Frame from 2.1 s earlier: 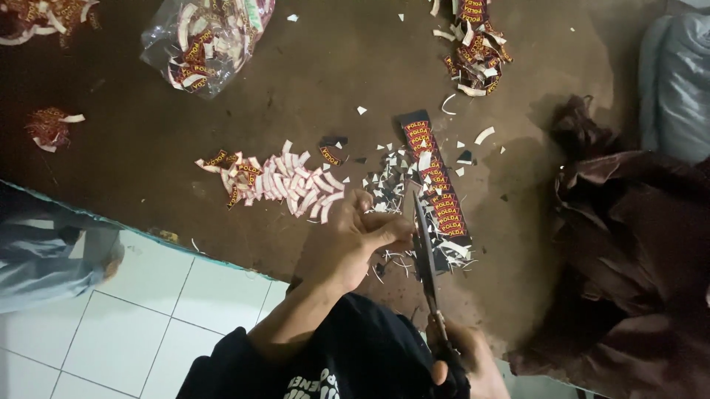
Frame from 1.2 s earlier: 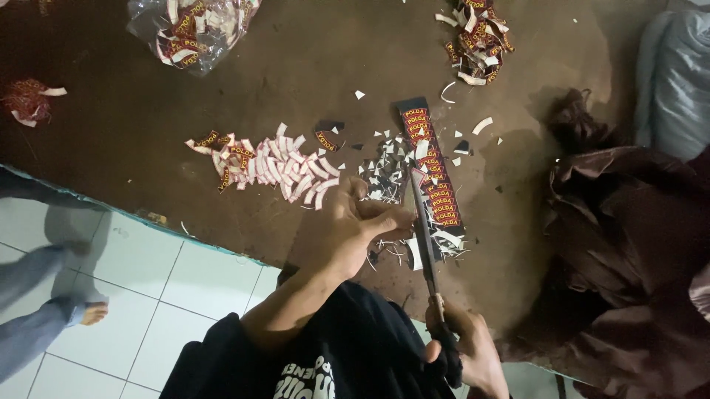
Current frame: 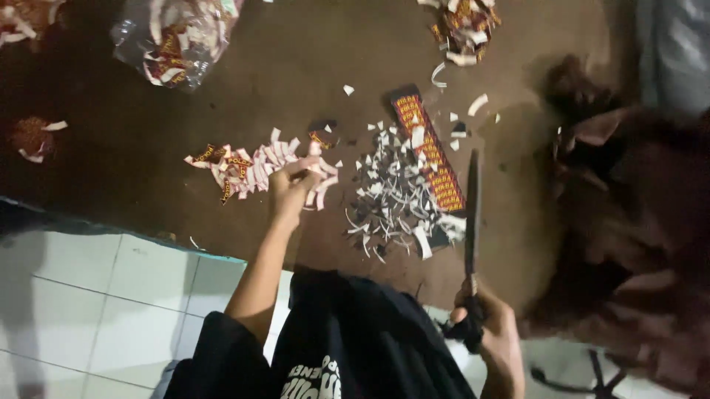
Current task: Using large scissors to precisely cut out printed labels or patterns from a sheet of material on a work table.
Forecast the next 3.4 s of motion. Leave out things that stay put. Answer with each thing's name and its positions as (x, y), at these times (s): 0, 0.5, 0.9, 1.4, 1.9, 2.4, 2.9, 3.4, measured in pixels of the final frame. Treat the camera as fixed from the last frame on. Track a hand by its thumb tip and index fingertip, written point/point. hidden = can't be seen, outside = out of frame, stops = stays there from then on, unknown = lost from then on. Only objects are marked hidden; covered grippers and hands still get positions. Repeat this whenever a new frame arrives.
large black-handled scissors: (470, 255) (497, 277) (500, 304) (491, 315) (496, 320) (487, 289) (459, 282) (465, 279)
small curved POLDA label: (321, 136) (321, 136) (321, 136) (321, 136) (321, 136) (301, 130) (293, 134) (280, 142)
rectangular black-and-white offcut: (439, 237) (444, 236) (435, 222) (413, 219) stops
left hand: (320, 177)/(319, 160) (417, 240)/(437, 239) (415, 218)/(418, 219) (382, 191)/(384, 174) (382, 158)/(363, 140) (330, 145)/(316, 126) (312, 138)/(320, 140) (289, 143)/(283, 145)
right hand: (455, 305)/(459, 310) (468, 313)/(463, 322) (472, 331)/(462, 343) (467, 337)/(456, 349) (482, 347)/(471, 349) (474, 308)/(458, 313) (453, 301)/(433, 306) (450, 301)/(442, 314)

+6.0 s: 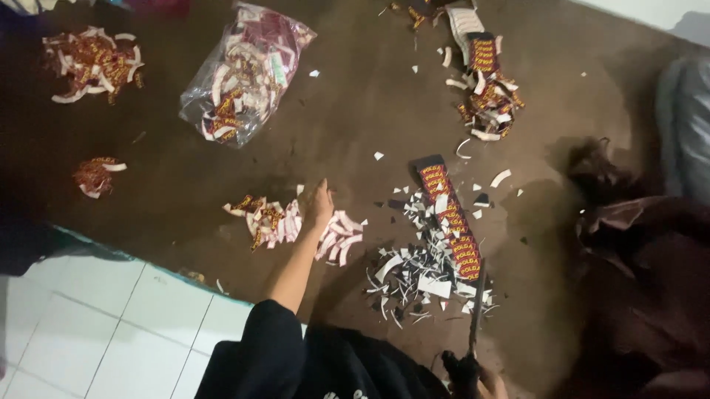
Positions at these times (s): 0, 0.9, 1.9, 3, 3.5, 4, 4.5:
large black-handled scissors: hidden (477, 336) (475, 308) (461, 352) (459, 351) (458, 341) (459, 339)
small curved POLDA label: hidden (335, 172) (415, 220) (426, 289) stops
left hand: (327, 195)/(323, 179) (335, 180)/(333, 182) (387, 232)/(418, 216) (420, 305)/(425, 292) stops

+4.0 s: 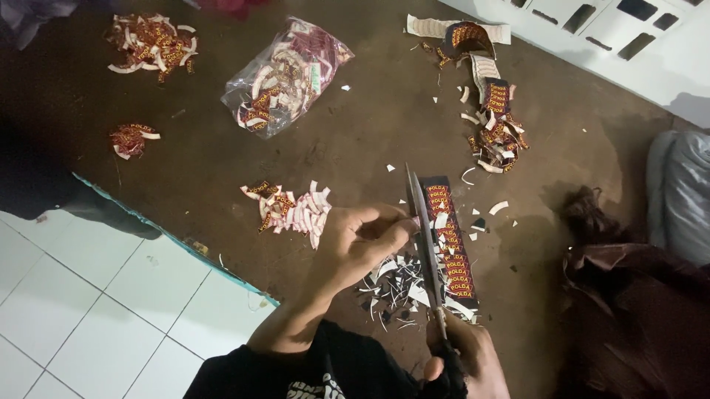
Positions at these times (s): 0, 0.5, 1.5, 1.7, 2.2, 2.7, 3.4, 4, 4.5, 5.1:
small curved POLDA label: (415, 223) (414, 224) (388, 184) (398, 183) (403, 191) (397, 198) (400, 201) stops
left hand: (408, 233)/(414, 229) (411, 232)/(418, 229) (372, 182)/(374, 173) (387, 191)/(386, 181) (396, 198)/(392, 190) (407, 207)/(412, 202) (409, 216)/(418, 212) (409, 218)/(414, 219) (410, 219)/(417, 216) (414, 218)/(419, 214)
right hand: (430, 363)/(438, 358) (429, 354)/(438, 359) (427, 347)/(427, 353) (428, 352)/(425, 353) (424, 333)/(436, 346) (433, 343)/(436, 347) (433, 341)/(432, 345) (431, 343)/(434, 349) stops

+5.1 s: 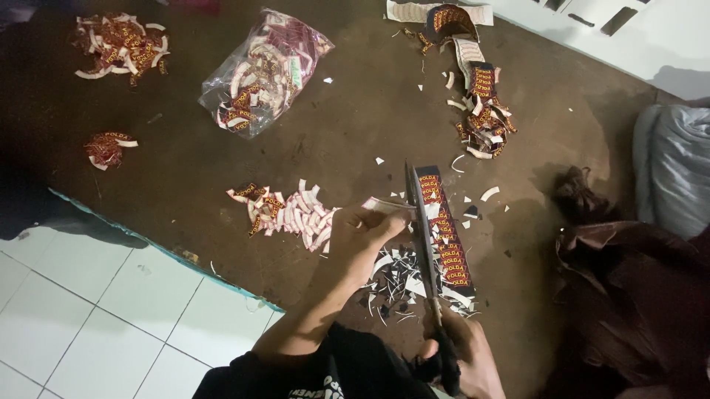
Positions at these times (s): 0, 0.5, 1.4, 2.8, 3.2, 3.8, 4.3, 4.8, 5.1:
small curved POLDA label: (389, 206) (384, 203) (381, 182) (411, 195) (412, 194) (416, 203) (416, 211) (425, 229) (428, 231)
left hand: (405, 221)/(410, 215) (399, 212)/(403, 212) (384, 208)/(387, 190) (404, 223)/(406, 206) (405, 221)/(407, 206) (412, 230)/(417, 218) (409, 224)/(416, 218) (418, 225)/(427, 220) (425, 232)/(429, 231)
right hand: (426, 343)/(431, 344) (424, 329)/(434, 339) (434, 358)/(430, 355) (428, 343)/(433, 343) (419, 334)/(427, 340) (418, 332)/(433, 336) (422, 339)/(437, 345) (422, 332)/(438, 338) (424, 339)/(425, 337)

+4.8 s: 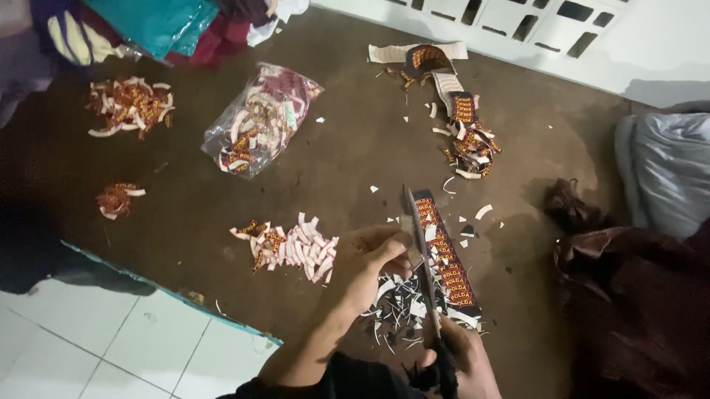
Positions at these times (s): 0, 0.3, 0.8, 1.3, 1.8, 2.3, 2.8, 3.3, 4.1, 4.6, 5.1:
large black-handled scissors: (432, 297) (432, 297) (435, 304) (443, 308) (442, 301) (446, 305) (485, 313) (489, 347) (465, 383) (462, 380) (494, 356)
small curved POLDA label: (412, 246) (415, 247) (422, 255) (431, 263) (432, 266) (441, 271) (356, 219) (352, 260) hidden hidden hidden
left hand: (404, 242)/(414, 238) (412, 249)/(417, 248) (417, 256)/(423, 255) (416, 255)/(424, 255) (422, 256)/(429, 255) (428, 256)/(436, 252) (359, 223)/(357, 209) (355, 265)/(354, 253) (389, 314)/(401, 302) (419, 256)/(417, 243) (430, 213)/(425, 213)
right hand: (421, 348)/(438, 354) (421, 352)/(425, 353) (419, 354)/(429, 357) (450, 385)/(445, 376) (428, 359)/(445, 364) (431, 351)/(444, 357) (465, 354)/(459, 370) (470, 375)/(462, 389) outside outside (478, 382)/(476, 390)

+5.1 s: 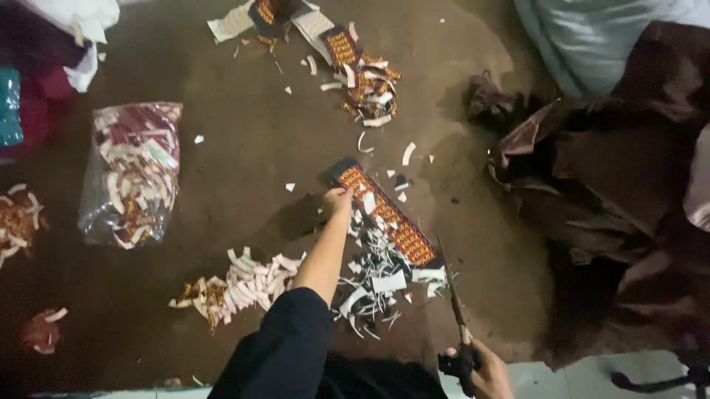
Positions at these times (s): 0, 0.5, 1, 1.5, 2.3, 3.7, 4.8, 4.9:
large black-handled scissors: (458, 314) (446, 269) (422, 314) (377, 322) outside outside outside outside
long strip of POLDA labels: (385, 216) (374, 170) (314, 300) (339, 393) outside (335, 368) (338, 389) (340, 383)
left hand: (351, 189)/(347, 190) (347, 184)/(336, 173) (300, 371)/(296, 358) outside outside (323, 389)/(333, 373) outside outside/(343, 387)
right hand: (451, 350)/(453, 354) (440, 310)/(440, 315) outside/(409, 367) outside outside outside outside outside

